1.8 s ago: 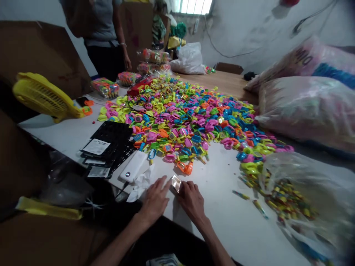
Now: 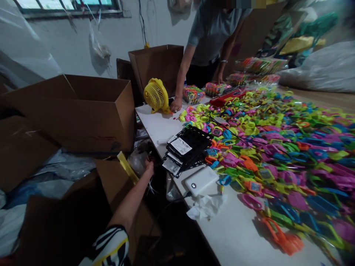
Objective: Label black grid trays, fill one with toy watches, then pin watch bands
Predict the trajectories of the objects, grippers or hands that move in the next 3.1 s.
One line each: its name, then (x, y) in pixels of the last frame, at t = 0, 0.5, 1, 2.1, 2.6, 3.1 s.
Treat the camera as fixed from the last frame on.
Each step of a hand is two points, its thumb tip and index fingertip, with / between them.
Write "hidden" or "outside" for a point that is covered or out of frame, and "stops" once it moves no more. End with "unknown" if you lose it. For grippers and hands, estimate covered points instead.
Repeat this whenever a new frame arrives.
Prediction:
left hand: (153, 157)/(151, 157) (154, 155)/(152, 155) (159, 171)/(159, 166) (306, 263)/outside (263, 170)/(253, 157) (279, 195)/(274, 176)

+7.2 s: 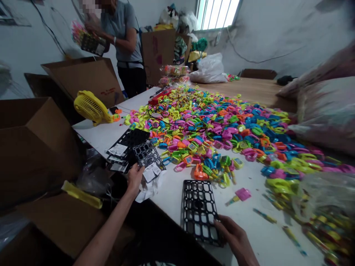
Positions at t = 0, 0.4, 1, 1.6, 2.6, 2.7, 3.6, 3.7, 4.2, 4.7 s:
black grid tray: (200, 211) (200, 213) (198, 210) (204, 218) (205, 217) (202, 219) (202, 220) (203, 221) (202, 216) (206, 220)
black grid tray with white label: (149, 159) (133, 140) (125, 141) stops
pink toy watch: (243, 194) (243, 194) (243, 194) (246, 194) (180, 186) (187, 181) (184, 181) (184, 182) (178, 181) hidden
green toy watch: hidden hidden hidden hidden hidden hidden (208, 181) (202, 183) (184, 182) (192, 181)
orange toy watch: hidden hidden (200, 173) (200, 173) (200, 173) (200, 173) (200, 173) (200, 173) (202, 173) (208, 180)
left hand: (145, 165)/(143, 163) (122, 143)/(124, 143) (186, 194)/(189, 184) (190, 201)/(190, 188) (182, 195)/(186, 186) (183, 195)/(185, 187) (184, 190)/(184, 183) (184, 190)/(184, 184) (185, 192)/(185, 186) (198, 190)/(196, 173)
right hand: (214, 219)/(214, 219) (216, 220)/(213, 219) (214, 222)/(210, 223) (238, 205)/(238, 207) (185, 189)/(183, 188) (185, 188)/(184, 190) (196, 190)/(195, 187) (195, 190)/(194, 186) (207, 185)/(202, 180) (206, 193)/(205, 190)

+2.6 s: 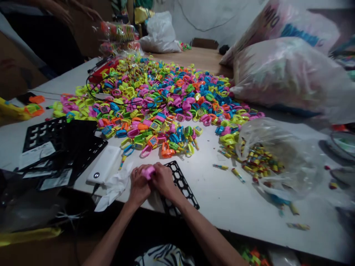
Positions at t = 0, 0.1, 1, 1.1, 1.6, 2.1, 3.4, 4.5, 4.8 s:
black grid tray: (177, 191) (175, 193) (176, 193) (177, 194) (175, 192) (178, 198) (172, 196) stops
pink toy watch: (148, 172) (155, 164) (152, 164) (153, 165) (145, 168) hidden hidden hidden hidden
green toy watch: hidden hidden (175, 157) (170, 161) (152, 167) (157, 164) (150, 166) hidden hidden
orange toy watch: (167, 151) (167, 151) (167, 151) (167, 151) (169, 150) (174, 156) (156, 163) (155, 163) (157, 165)
blue toy watch: hidden hidden hidden hidden hidden hidden (181, 145) (172, 155) (165, 160)
left hand: (153, 179)/(155, 169) (154, 179)/(155, 170) (155, 173)/(153, 166) (154, 174)/(154, 167) (155, 176)/(154, 169) (165, 171)/(160, 154) (162, 169)/(161, 156) (162, 166)/(162, 151) (165, 167)/(165, 151)
right hand: (155, 173)/(153, 173) (154, 172)/(153, 174) (165, 170)/(163, 167) (164, 170)/(162, 167) (175, 160)/(169, 157) (175, 169)/(173, 167) (166, 167)/(166, 165) (166, 166)/(164, 165) (161, 169)/(161, 168)

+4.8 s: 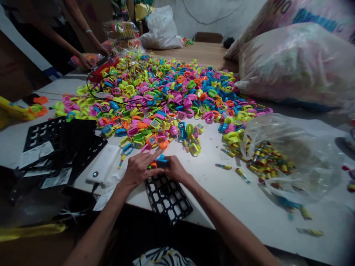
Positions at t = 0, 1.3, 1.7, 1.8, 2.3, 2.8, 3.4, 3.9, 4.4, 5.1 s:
black grid tray: (168, 197) (164, 203) (164, 205) (164, 202) (162, 196) (174, 191) (167, 184) (168, 187) (165, 191) (165, 188)
green toy watch: hidden hidden hidden hidden (145, 162) (152, 161) (144, 160) (142, 159) (141, 162) (141, 158)
orange toy watch: (153, 165) hidden hidden (148, 167) (152, 161) (159, 157) (151, 156) (148, 156) (148, 157) (148, 154)
blue toy watch: (161, 160) (158, 165) (158, 163) (157, 165) (160, 159) (165, 154) (157, 151) stops
blue toy watch: hidden (162, 162) (164, 163) (164, 163) (166, 158) (171, 151) (162, 148) stops
green toy watch: hidden (189, 133) (191, 136) (199, 138) (181, 166) (160, 175) (144, 172) (142, 174) (140, 177) (139, 174)
pink toy watch: hidden hidden hidden hidden hidden hidden hidden (177, 159) (151, 170) (149, 167)
yellow toy watch: hidden hidden hidden hidden (197, 156) (197, 156) (197, 156) (197, 156) (197, 156) (175, 164)
left hand: (161, 167)/(161, 150) (161, 169)/(163, 156) (157, 169)/(160, 154) (146, 171)/(144, 152) (145, 169)/(144, 171) (148, 172)/(148, 171) (139, 174)/(141, 172) (141, 174)/(142, 174) (138, 177)/(140, 177) (139, 176)/(138, 178)
right hand: (158, 169)/(159, 168) (163, 169)/(162, 163) (196, 142)/(193, 137) (193, 149)/(192, 149) (171, 171)/(171, 170) (154, 182)/(154, 179) (195, 143)/(194, 144) (166, 171)/(166, 171) (157, 175)/(153, 174) (165, 171)/(167, 169)

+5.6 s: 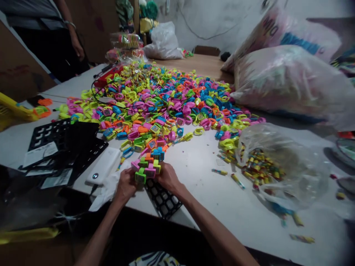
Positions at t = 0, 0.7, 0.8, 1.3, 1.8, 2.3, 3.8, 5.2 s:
black grid tray: (165, 192) (166, 193) (166, 193) (165, 194) (166, 197) (157, 199) (149, 197) (155, 196)
blue toy watch: (159, 154) (158, 156) (157, 156) (155, 160) (157, 160) (146, 159) hidden hidden
yellow toy watch: (156, 166) (156, 169) (157, 169) (159, 173) hidden hidden hidden hidden
yellow toy watch: hidden (180, 142) (179, 150) (191, 142) (166, 169) (150, 172) (144, 166) (147, 165)
orange toy watch: hidden (165, 156) (165, 156) (165, 156) (165, 156) (165, 156) (158, 180) hidden
pink toy watch: hidden hidden hidden (171, 147) (171, 147) (169, 145) (148, 165) (153, 162)
right hand: (156, 175)/(155, 175) (186, 150)/(186, 153) (189, 157)/(189, 159) (199, 155)/(198, 157) (159, 176)/(157, 173) (182, 149)/(176, 148) (149, 190)/(150, 189) (152, 185)/(154, 184)

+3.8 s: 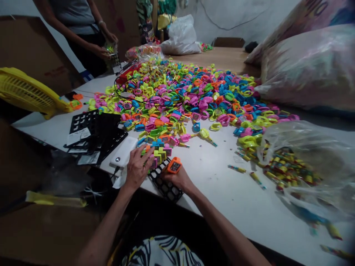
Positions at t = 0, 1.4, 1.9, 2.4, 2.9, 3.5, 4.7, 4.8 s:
black grid tray: (165, 181) (170, 180) (168, 180) (171, 177) (169, 179) (171, 177) stops
pink toy watch: hidden (180, 161) (174, 161) (168, 161) (161, 161) hidden hidden hidden
pink toy watch: (185, 137) (185, 137) (185, 137) (191, 143) (163, 157) (164, 158) hidden hidden
yellow toy watch: (204, 134) (204, 134) (204, 134) (204, 134) (204, 134) (192, 147) hidden hidden
yellow toy watch: hidden hidden hidden hidden hidden hidden (189, 139) (195, 145)
left hand: (152, 158)/(154, 147) (159, 168)/(163, 159) (162, 167)/(165, 156) (162, 162)/(165, 153) (164, 164)/(166, 150) (164, 160)/(167, 147) (164, 158)/(170, 148) (165, 158)/(170, 148)
right hand: (164, 176)/(165, 175) (168, 172)/(169, 171) (169, 167)/(166, 166) (183, 154)/(181, 154) (163, 168)/(161, 166) (185, 159)/(184, 160) (196, 146)/(194, 145) (192, 156)/(193, 156)

